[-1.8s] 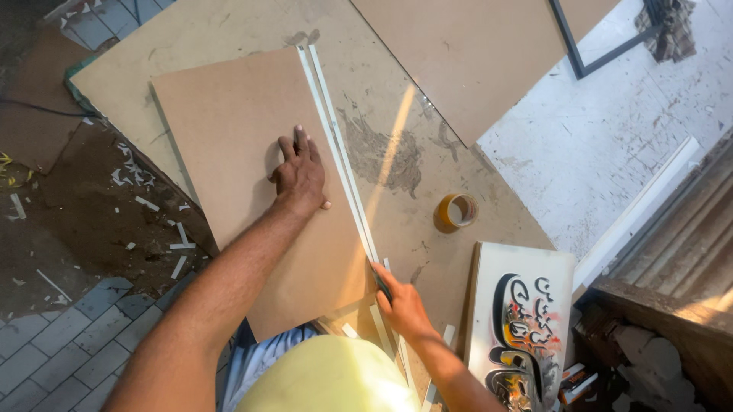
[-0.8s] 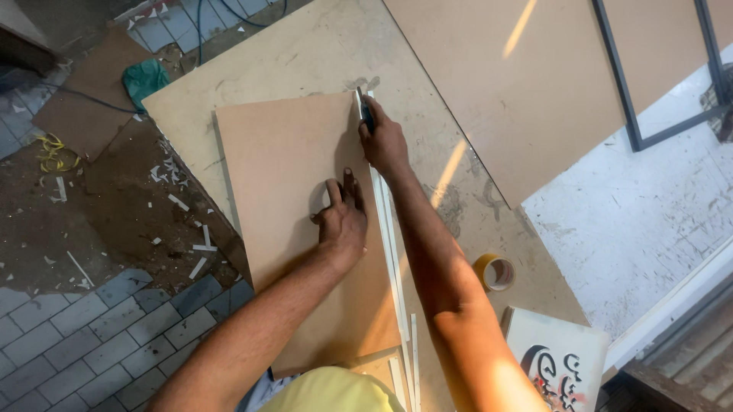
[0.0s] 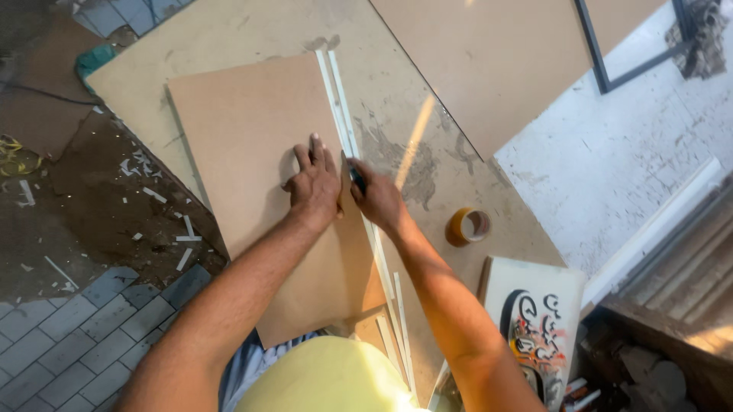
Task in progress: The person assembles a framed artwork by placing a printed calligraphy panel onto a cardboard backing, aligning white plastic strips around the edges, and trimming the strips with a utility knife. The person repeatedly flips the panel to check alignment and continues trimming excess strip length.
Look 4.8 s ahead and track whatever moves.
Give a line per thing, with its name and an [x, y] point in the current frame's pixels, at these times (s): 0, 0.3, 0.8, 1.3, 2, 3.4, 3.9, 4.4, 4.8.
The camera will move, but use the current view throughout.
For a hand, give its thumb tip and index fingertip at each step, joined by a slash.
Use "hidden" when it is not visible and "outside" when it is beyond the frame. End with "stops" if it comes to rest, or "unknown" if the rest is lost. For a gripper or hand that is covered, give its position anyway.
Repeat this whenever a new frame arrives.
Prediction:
brown rectangular backing board: [275, 192] [276, 193] [284, 208] [274, 209] [282, 252] [271, 159] [281, 133] [281, 139] [286, 132]
teal and red utility knife: [356, 177] [402, 329] [408, 366] [445, 333] [446, 361] stops
stack of orange and black calligraphy prints: [533, 347] [533, 347] [533, 347] [533, 347] [533, 347] [533, 347] [533, 347] outside outside
long white trim strip: [348, 126] [348, 126] [348, 126] [391, 168] [421, 152] stops
long white trim strip: [340, 128] [340, 128] [340, 128] [380, 168] [414, 151] stops
left hand: [340, 218]/[324, 144] [341, 224]/[326, 148] [324, 252]/[299, 220] [243, 314]/[234, 298] [233, 323]/[244, 297] [269, 269]/[265, 236] [291, 243]/[286, 213] [288, 244]/[284, 215] [293, 241]/[287, 228]
right hand: [352, 183]/[351, 157] [397, 330]/[391, 298] [397, 354]/[401, 321] [426, 324]/[440, 304] [408, 330]/[374, 307] outside [647, 337]/[628, 339] [575, 404]/[576, 411] outside

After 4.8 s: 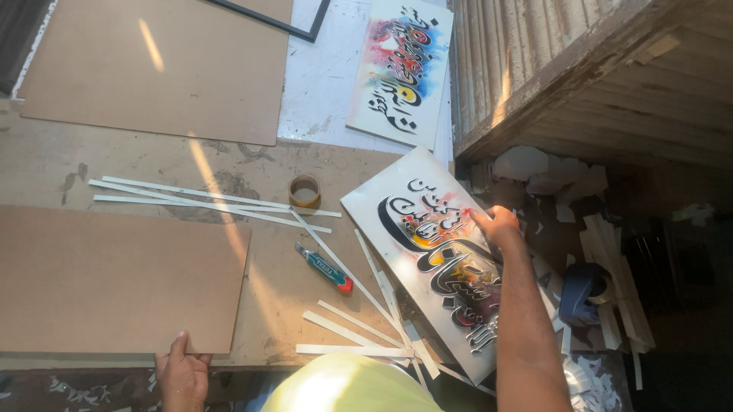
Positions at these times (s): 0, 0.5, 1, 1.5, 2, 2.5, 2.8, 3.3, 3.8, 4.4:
brown rectangular backing board: [94, 283] [92, 278] [86, 279] [84, 283] [85, 277] [92, 268] [88, 270] [93, 266] [80, 271] [80, 271]
stack of orange and black calligraphy prints: [441, 261] [434, 250] [426, 261] [414, 274] [381, 284] [425, 267] [424, 264] [402, 280] [365, 292] [91, 320]
left hand: [182, 336]/[172, 334] [183, 332]/[170, 327] [185, 331]/[169, 329] [183, 331]/[169, 330] [187, 326]/[174, 325] [187, 323]/[180, 316] [184, 322]/[180, 321] [217, 325]/[219, 331] [235, 281]/[216, 247] outside
right hand: [471, 212]/[487, 215] [463, 206]/[477, 204] [443, 213]/[461, 209] [426, 234]/[457, 217] [412, 273]/[426, 248] [443, 231]/[461, 213] [443, 232]/[463, 218] [435, 269]/[460, 242] [398, 308]/[410, 293] [155, 338]/[149, 329]

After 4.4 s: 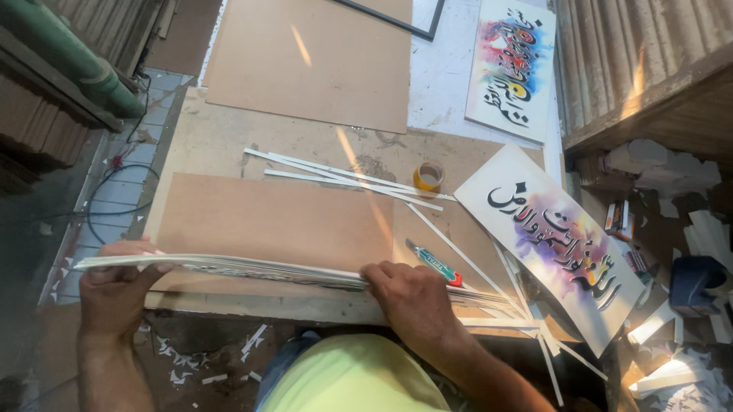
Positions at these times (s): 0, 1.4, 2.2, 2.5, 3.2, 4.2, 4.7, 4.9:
brown rectangular backing board: [277, 229] [277, 229] [277, 229] [277, 229] [254, 301] [265, 245] [270, 220] [273, 223]
stack of orange and black calligraphy prints: [292, 272] [264, 260] [272, 222] [270, 226] [276, 231] [256, 233] [266, 285] [267, 287]
left hand: [168, 270]/[151, 257] [149, 246]/[139, 223] [151, 247]/[146, 237] [157, 247]/[151, 237] [153, 245]/[153, 236] [152, 251]/[148, 240] [140, 232]/[146, 236] [159, 231]/[144, 236]
right hand: [379, 287]/[376, 279] [400, 272]/[417, 250] [391, 269]/[398, 262] [385, 264]/[404, 259] [373, 305]/[372, 307] unknown

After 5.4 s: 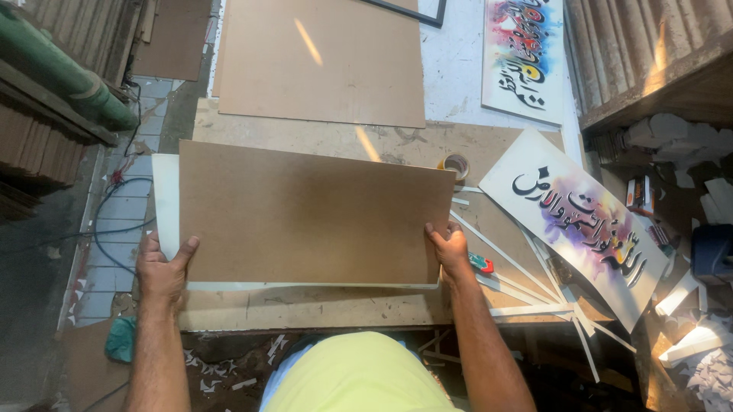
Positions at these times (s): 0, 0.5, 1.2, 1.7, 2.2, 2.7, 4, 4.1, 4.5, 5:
brown rectangular backing board: [312, 217] [305, 266] [307, 255] [308, 243] [308, 247] [304, 251] [300, 251] [300, 250] [302, 245] [306, 243]
stack of orange and black calligraphy prints: [167, 212] [293, 250] [291, 229] [290, 216] [179, 242] [181, 239] [184, 239] [184, 241] stops
left hand: [196, 241]/[179, 227] [177, 265]/[159, 241] [178, 255]/[161, 232] [180, 259]/[170, 243] [196, 263]/[180, 248] [217, 314]/[177, 272] [207, 318]/[181, 274] [208, 318]/[181, 274] [204, 314]/[178, 273] [204, 305]/[173, 272]
right hand: [429, 225]/[437, 221] [433, 264]/[440, 247] [423, 258]/[427, 243] [422, 258]/[424, 247] [406, 261]/[416, 252] [406, 305]/[427, 271] [408, 306]/[422, 269] [409, 305]/[422, 269] [409, 300]/[420, 265] [413, 295]/[429, 268]

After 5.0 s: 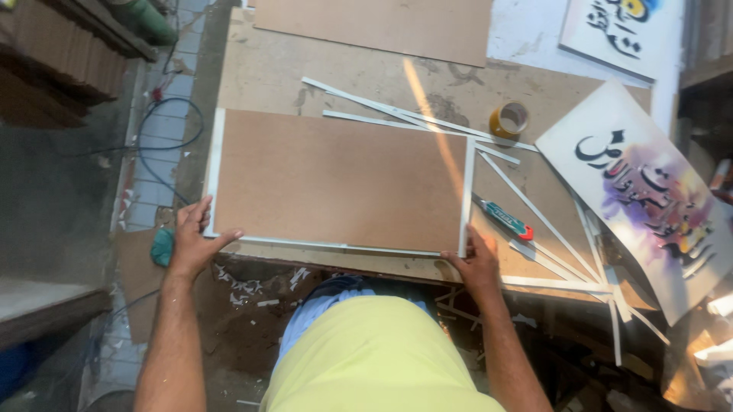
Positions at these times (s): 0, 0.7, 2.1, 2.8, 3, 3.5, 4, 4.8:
teal and red utility knife: [505, 219] [505, 219] [505, 219] [512, 231] [511, 254] [470, 174] [465, 171] [456, 275]
stack of orange and black calligraphy prints: [214, 169] [229, 167] [240, 177] [237, 171] stops
left hand: [237, 233]/[208, 196] [224, 220]/[212, 209] [236, 253]/[218, 227] [432, 225]/[446, 168] [429, 224]/[447, 165] [426, 214]/[444, 165] [426, 207]/[439, 169] [420, 227]/[438, 165]
right hand: [447, 252]/[470, 227] [466, 251]/[476, 240] [465, 262]/[473, 248] [507, 239]/[508, 237] [506, 255]/[500, 253] [464, 183]/[473, 164] [459, 179]/[462, 160] [449, 281]/[455, 258]

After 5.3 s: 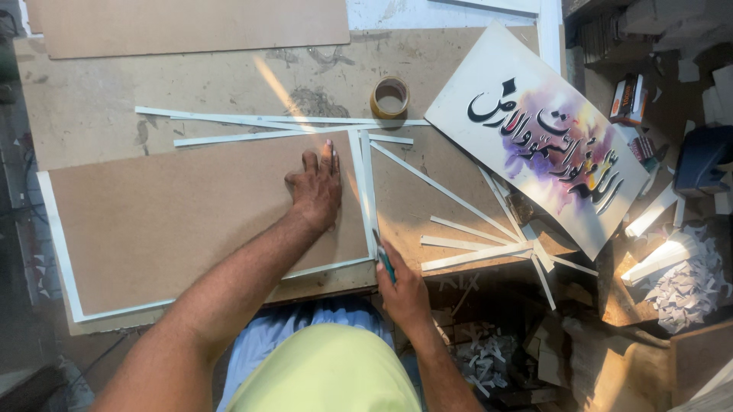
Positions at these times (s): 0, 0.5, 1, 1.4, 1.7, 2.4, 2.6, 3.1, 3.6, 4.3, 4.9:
teal and red utility knife: [386, 263] [355, 157] [355, 170] [376, 283] [382, 294] [359, 159] [358, 158] [375, 265] [391, 254] [359, 158] [378, 292]
left hand: [326, 233]/[331, 154] [327, 200]/[330, 157] [328, 204]/[329, 160] [325, 230]/[330, 155] [326, 231]/[331, 152] [329, 202]/[333, 158] [330, 204]/[333, 160] [326, 228]/[330, 154] [329, 234]/[334, 158] [329, 202]/[335, 161] [327, 227]/[333, 156]
right hand: [380, 265]/[384, 239] [352, 164]/[354, 139] [354, 175]/[356, 154] [371, 283]/[374, 255] [376, 294]/[378, 265] [356, 166]/[358, 141] [355, 161]/[356, 137] [370, 267]/[372, 241] [386, 261]/[389, 233] [356, 162]/[355, 137] [374, 293]/[376, 265]

